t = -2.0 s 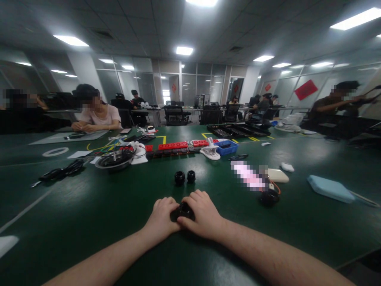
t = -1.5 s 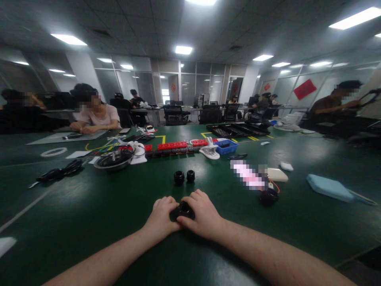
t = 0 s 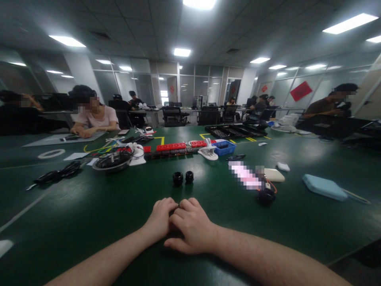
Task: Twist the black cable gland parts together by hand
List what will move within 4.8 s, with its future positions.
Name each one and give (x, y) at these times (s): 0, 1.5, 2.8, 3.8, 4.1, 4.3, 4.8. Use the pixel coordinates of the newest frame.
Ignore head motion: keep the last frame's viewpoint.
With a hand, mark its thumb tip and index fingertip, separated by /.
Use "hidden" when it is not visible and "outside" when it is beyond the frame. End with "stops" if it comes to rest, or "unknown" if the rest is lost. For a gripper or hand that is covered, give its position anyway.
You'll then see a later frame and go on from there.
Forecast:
left hand: (177, 215)/(178, 216) (182, 216)/(175, 213) (185, 222)/(177, 218) (182, 221)/(177, 217) (184, 220)/(177, 217) (183, 220)/(177, 217) (180, 222)/(178, 217)
right hand: (164, 248)/(175, 227) (182, 213)/(189, 216) (175, 221)/(185, 209) (179, 220)/(181, 203) (179, 220)/(182, 207) (175, 220)/(180, 207) (170, 230)/(176, 214)

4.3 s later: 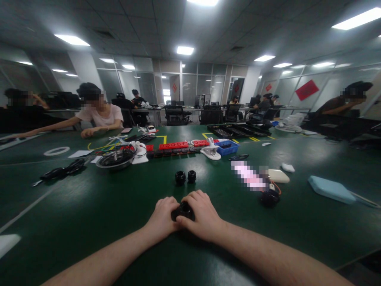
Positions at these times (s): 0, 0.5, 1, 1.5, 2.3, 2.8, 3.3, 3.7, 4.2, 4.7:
right hand: (178, 220)/(183, 207) (173, 229)/(179, 214) (172, 239)/(178, 223) (176, 235)/(185, 229) (184, 211)/(194, 211) (178, 220)/(191, 207) (179, 217)/(186, 202) (180, 217)/(184, 203) (181, 216)/(184, 204) (173, 226)/(181, 212)

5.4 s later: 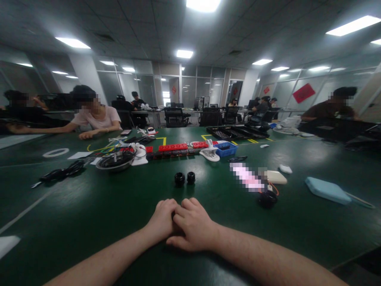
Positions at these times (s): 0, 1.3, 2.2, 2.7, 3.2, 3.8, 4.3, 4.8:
right hand: (166, 246)/(178, 225) (175, 236)/(182, 231) (182, 213)/(192, 210) (178, 220)/(185, 200) (180, 221)/(185, 206) (181, 218)/(182, 205) (181, 217)/(180, 205) (172, 229)/(177, 211)

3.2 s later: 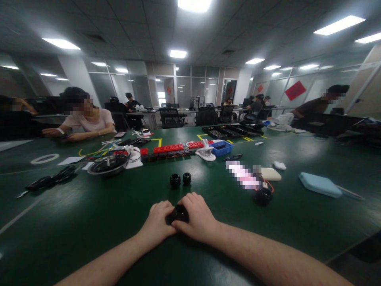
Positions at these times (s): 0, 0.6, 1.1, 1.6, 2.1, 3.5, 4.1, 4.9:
right hand: (175, 224)/(180, 209) (176, 221)/(177, 207) (176, 220)/(175, 208) (166, 233)/(171, 214) (166, 236)/(173, 218) (177, 223)/(185, 223) (174, 223)/(187, 212) (175, 224)/(178, 208)

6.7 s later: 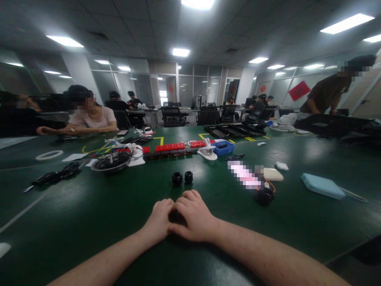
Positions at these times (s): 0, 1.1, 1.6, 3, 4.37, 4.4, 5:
black cable gland: (177, 215) (176, 209) (176, 207) (180, 209) (178, 213) stops
left hand: (177, 221)/(177, 216) (177, 217)/(175, 216) (183, 216)/(175, 214) (179, 221)/(176, 217) (179, 222)/(177, 217) (179, 222)/(177, 217) (178, 218)/(179, 218)
right hand: (169, 231)/(175, 213) (172, 238)/(179, 229) (181, 211)/(190, 211) (174, 219)/(180, 205) (170, 223)/(177, 213) (169, 225)/(177, 214) (166, 246)/(174, 229)

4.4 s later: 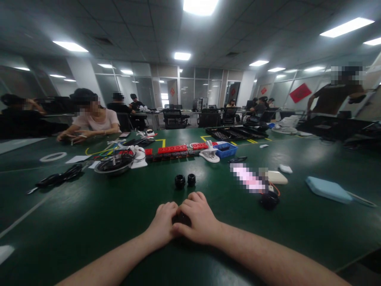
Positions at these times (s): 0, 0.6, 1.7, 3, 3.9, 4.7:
right hand: (174, 229)/(182, 218) (171, 250)/(178, 233) (185, 216)/(194, 214) (180, 222)/(186, 212) (182, 222)/(185, 213) (170, 235)/(180, 223)

